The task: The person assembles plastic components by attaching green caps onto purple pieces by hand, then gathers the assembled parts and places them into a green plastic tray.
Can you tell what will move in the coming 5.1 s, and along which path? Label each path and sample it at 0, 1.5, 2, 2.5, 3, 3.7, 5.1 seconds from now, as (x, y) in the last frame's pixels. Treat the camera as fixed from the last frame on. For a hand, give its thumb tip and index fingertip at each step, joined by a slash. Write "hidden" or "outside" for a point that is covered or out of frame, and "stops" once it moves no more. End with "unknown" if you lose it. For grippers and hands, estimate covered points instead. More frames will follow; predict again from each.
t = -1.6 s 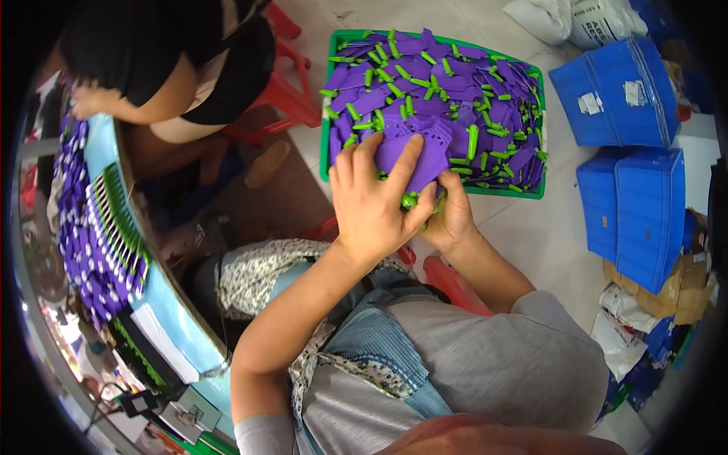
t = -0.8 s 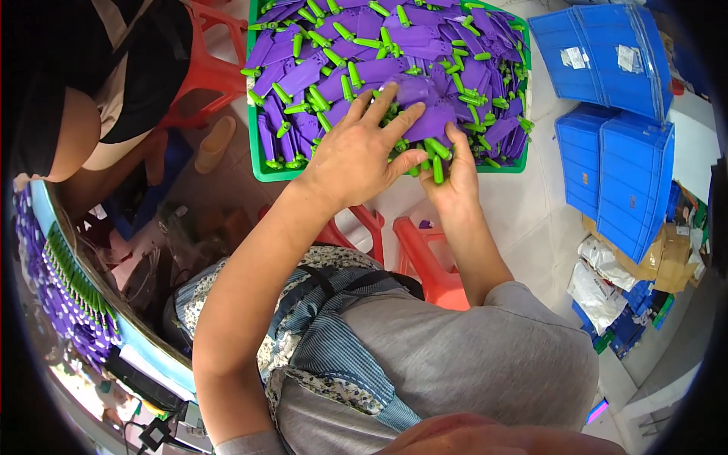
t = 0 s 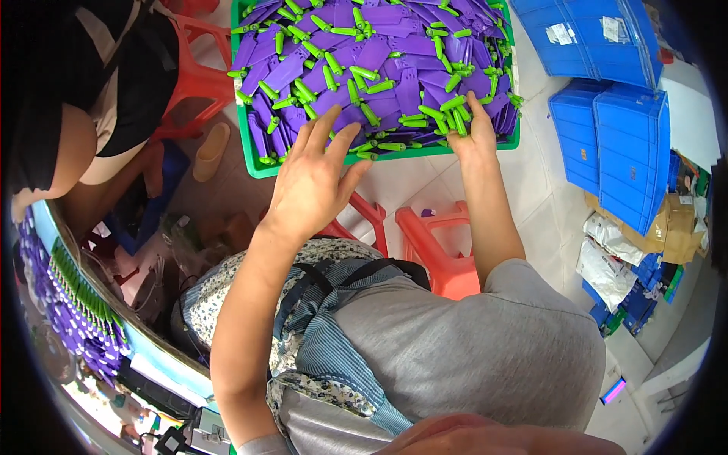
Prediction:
bunch of purple pieces with green caps: (444, 105) (469, 13) outside outside outside hidden hidden
left hand: (364, 167)/(354, 128) (274, 220)/(269, 207) (267, 218)/(261, 206) (269, 215)/(263, 202) (270, 218)/(264, 206) (267, 218)/(260, 207) (265, 221)/(258, 211)
right hand: (468, 91)/(462, 92) outside outside outside outside outside outside

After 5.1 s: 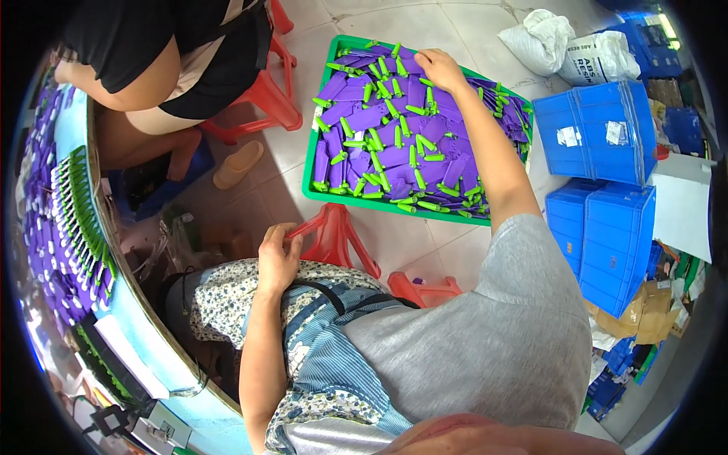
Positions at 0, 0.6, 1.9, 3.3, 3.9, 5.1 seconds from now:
left hand: (299, 238)/(294, 227) (300, 237)/(294, 226) (300, 239)/(295, 230) (300, 240)/(293, 230) (289, 256)/(280, 242) (289, 257)/(279, 244)
right hand: (415, 57)/(417, 54) (407, 65)/(414, 56) (419, 56)/(418, 53) (441, 61)/(439, 58) (457, 68)/(449, 54) (433, 61)/(431, 57)

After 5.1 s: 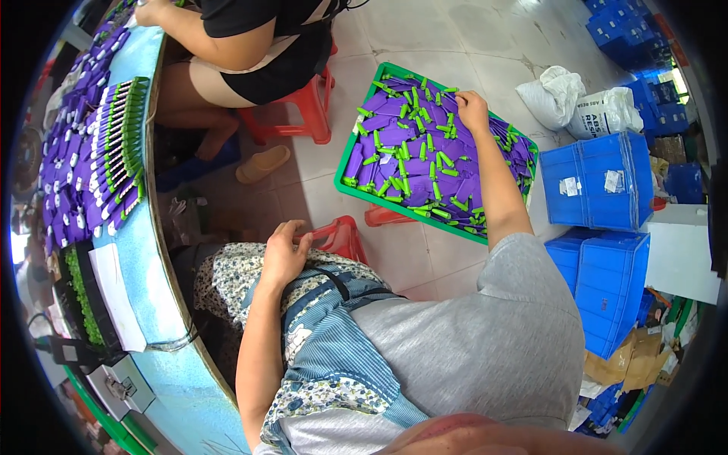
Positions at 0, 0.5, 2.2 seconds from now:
left hand: (310, 236)/(303, 224) (226, 223)/(204, 208) (120, 161)/(113, 181)
right hand: (457, 98)/(456, 95) (221, 129)/(224, 122) (132, 129)/(132, 111)

